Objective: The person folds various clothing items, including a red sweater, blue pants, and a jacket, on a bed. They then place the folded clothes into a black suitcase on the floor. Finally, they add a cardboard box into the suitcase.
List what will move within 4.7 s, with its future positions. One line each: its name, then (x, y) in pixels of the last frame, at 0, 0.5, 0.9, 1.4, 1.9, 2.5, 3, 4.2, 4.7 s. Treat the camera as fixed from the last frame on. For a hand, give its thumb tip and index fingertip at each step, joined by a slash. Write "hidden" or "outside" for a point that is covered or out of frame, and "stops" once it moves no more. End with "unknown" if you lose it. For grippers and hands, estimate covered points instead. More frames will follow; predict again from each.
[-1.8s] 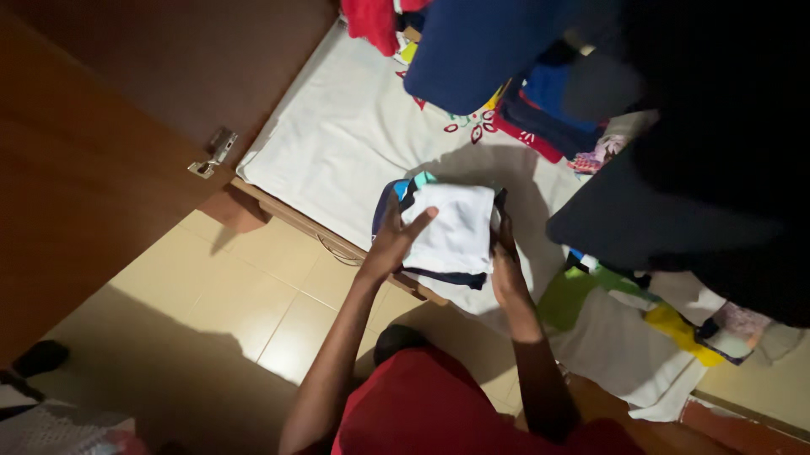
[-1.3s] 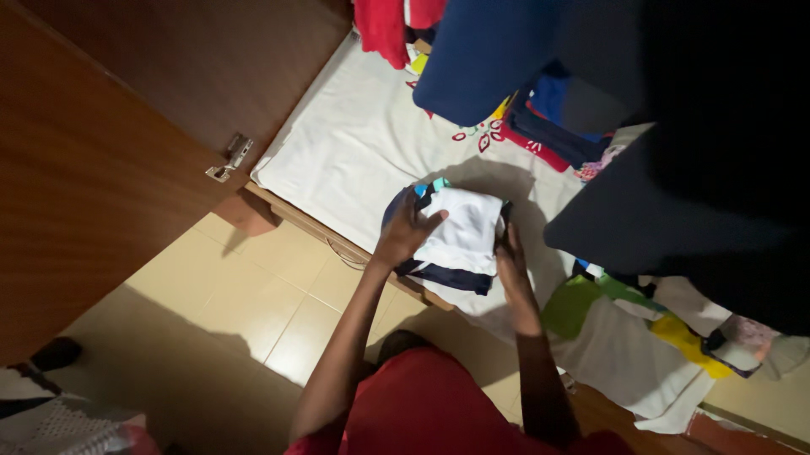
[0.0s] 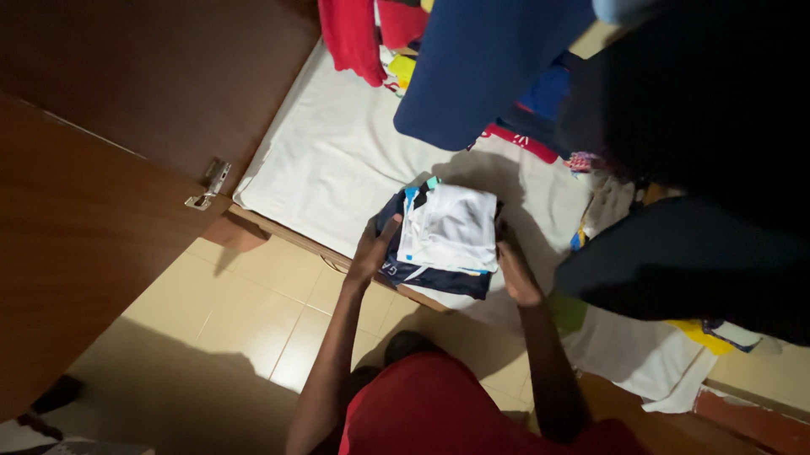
stack of folded white and navy clothes: (443, 238) (458, 231) (537, 183) hidden hidden (557, 88) (556, 87) (536, 132) (536, 132)
left hand: (397, 218)/(385, 215) (414, 214)/(395, 209) (492, 123)/(490, 104) (523, 66)/(521, 40) (547, 128)/(547, 99) (532, 110)/(529, 89) (501, 146)/(503, 122) (435, 206)/(428, 190) (353, 226)/(353, 214)
right hand: (500, 240)/(497, 221) (502, 239)/(503, 219) (597, 222)/(625, 201) (626, 212)/(664, 192) (628, 191)/(673, 167) (622, 138)/(672, 102) (606, 128)/(656, 87) (423, 196)/(411, 178) (349, 226)/(340, 215)

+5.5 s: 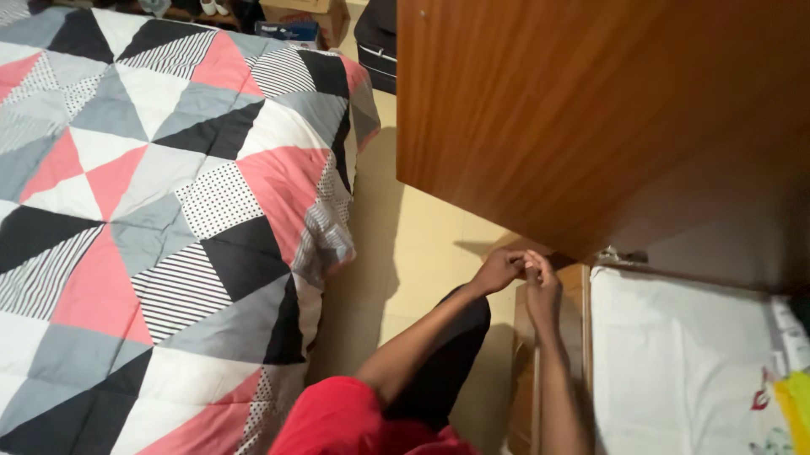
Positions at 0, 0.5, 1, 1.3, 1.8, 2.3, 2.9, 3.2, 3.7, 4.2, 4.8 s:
left hand: (526, 260)/(534, 265) (526, 223)/(528, 234) (487, 187)/(500, 188) (450, 167)/(467, 162) (345, 132)/(340, 113) (258, 52)/(252, 32) (240, 7)/outside outside outside outside outside
right hand: (530, 262)/(530, 253) (531, 214)/(519, 216) (494, 170)/(480, 172) (459, 145)/(440, 155) (375, 100)/(362, 94) (277, 35)/(269, 25) outside outside outside outside outside

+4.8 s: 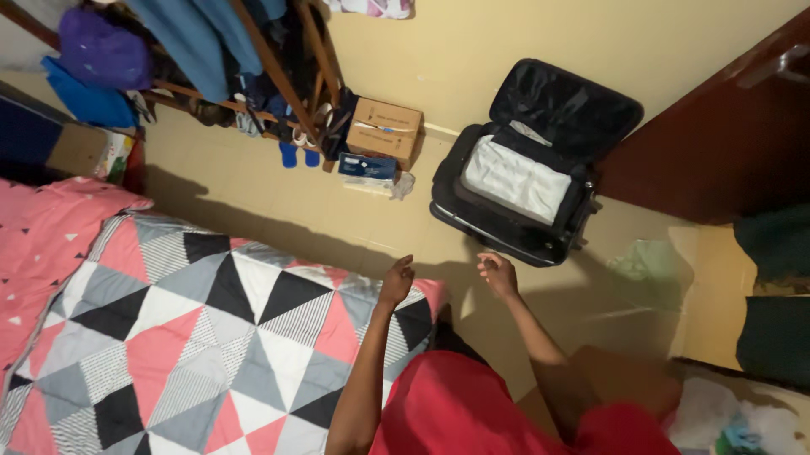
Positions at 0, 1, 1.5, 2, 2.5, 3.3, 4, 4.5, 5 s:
blue and white Solstar cardboard box: (367, 172) (367, 172) (367, 172) (367, 172) (367, 172) (367, 172) (367, 170) (368, 178) (373, 200)
left hand: (413, 265)/(413, 251) (451, 228)/(448, 214) (441, 201)/(435, 191) (426, 175)/(418, 168) (401, 170)/(392, 164) (358, 166)/(351, 157) (348, 174)/(332, 167) (347, 170)/(339, 167) (346, 199)/(340, 202)
right hand: (481, 255)/(476, 252) (502, 201)/(495, 199) (489, 174)/(482, 176) (470, 135)/(466, 141) (439, 131)/(435, 136) (393, 128)/(393, 135) (389, 161)/(394, 160) (390, 166)/(394, 166) (390, 172)/(392, 175)

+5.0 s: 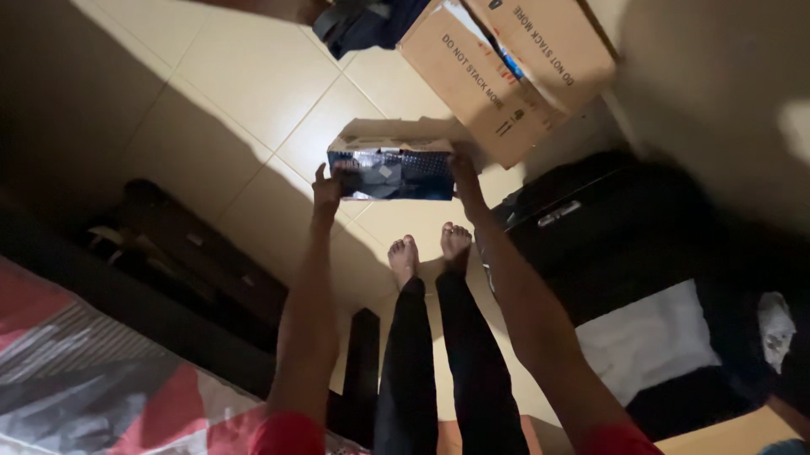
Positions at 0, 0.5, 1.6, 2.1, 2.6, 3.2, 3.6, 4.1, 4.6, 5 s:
blue and white Solstar cardboard box: (392, 169) (391, 182) (659, 433) (689, 372) (656, 335) (655, 332) (657, 339) (688, 377) stops
left hand: (340, 163)/(328, 153) (329, 163)/(329, 158) (538, 419)/(529, 395) (599, 378)/(607, 378) (589, 351)/(565, 334) (595, 360)/(560, 336) (609, 373)/(586, 347) (578, 398)/(574, 380) outside/(455, 431) outside
right hand: (450, 161)/(451, 154) (438, 165)/(442, 155) outside (785, 345)/(772, 318) (738, 296)/(728, 280) (742, 290)/(726, 273) (698, 328)/(746, 311) (676, 368)/(726, 350) outside/(537, 448) outside

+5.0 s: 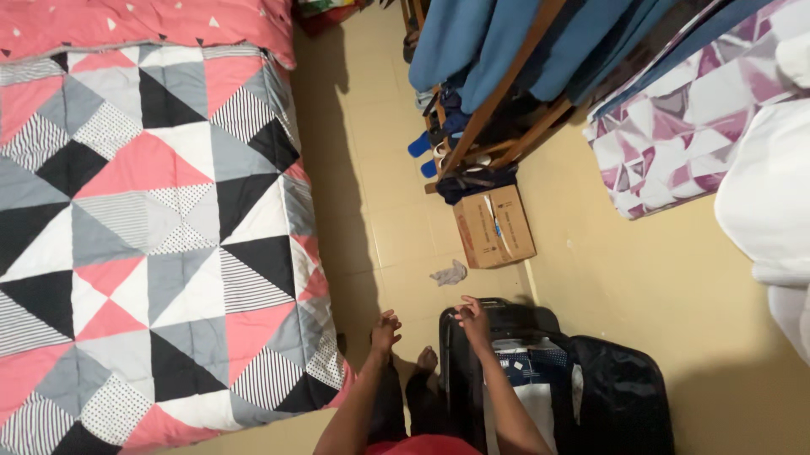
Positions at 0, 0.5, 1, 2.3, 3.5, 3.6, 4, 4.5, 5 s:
blue and white Solstar cardboard box: (529, 364) (529, 364) (529, 364) (529, 364) (529, 364) (529, 364) (529, 364) (529, 364) (505, 363)
small black suitcase: (532, 396) (532, 396) (532, 396) (532, 396) (525, 402) (522, 398) (515, 400) (517, 397) (501, 408)
left hand: (398, 312)/(395, 303) (369, 258)/(370, 249) (342, 178)/(340, 175) (450, 251)/(456, 250) (480, 397)/(484, 388) (479, 400)/(480, 390) (495, 408)/(488, 398) (489, 402)/(479, 409) (467, 402)/(463, 410)
right hand: (458, 301)/(459, 289) (440, 252)/(439, 242) (408, 163)/(407, 157) (549, 318)/(541, 308) outside/(687, 451) outside/(681, 451) outside stops

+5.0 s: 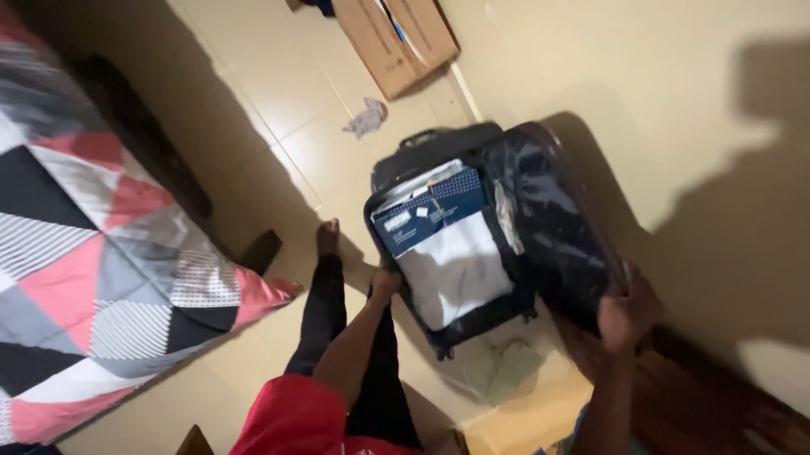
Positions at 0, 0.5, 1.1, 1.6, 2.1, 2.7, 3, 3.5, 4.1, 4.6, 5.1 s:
blue and white Solstar cardboard box: (429, 209) (283, 176) outside outside outside outside outside outside outside outside outside
small black suitcase: (448, 253) (321, 233) (6, 44) outside outside outside outside outside outside outside outside
left hand: (405, 262)/(404, 271) (305, 247)/(304, 257) (83, 102)/(91, 121) outside outside outside outside outside outside outside outside
right hand: (617, 272)/(623, 261) (483, 204)/(484, 168) outside outside unknown

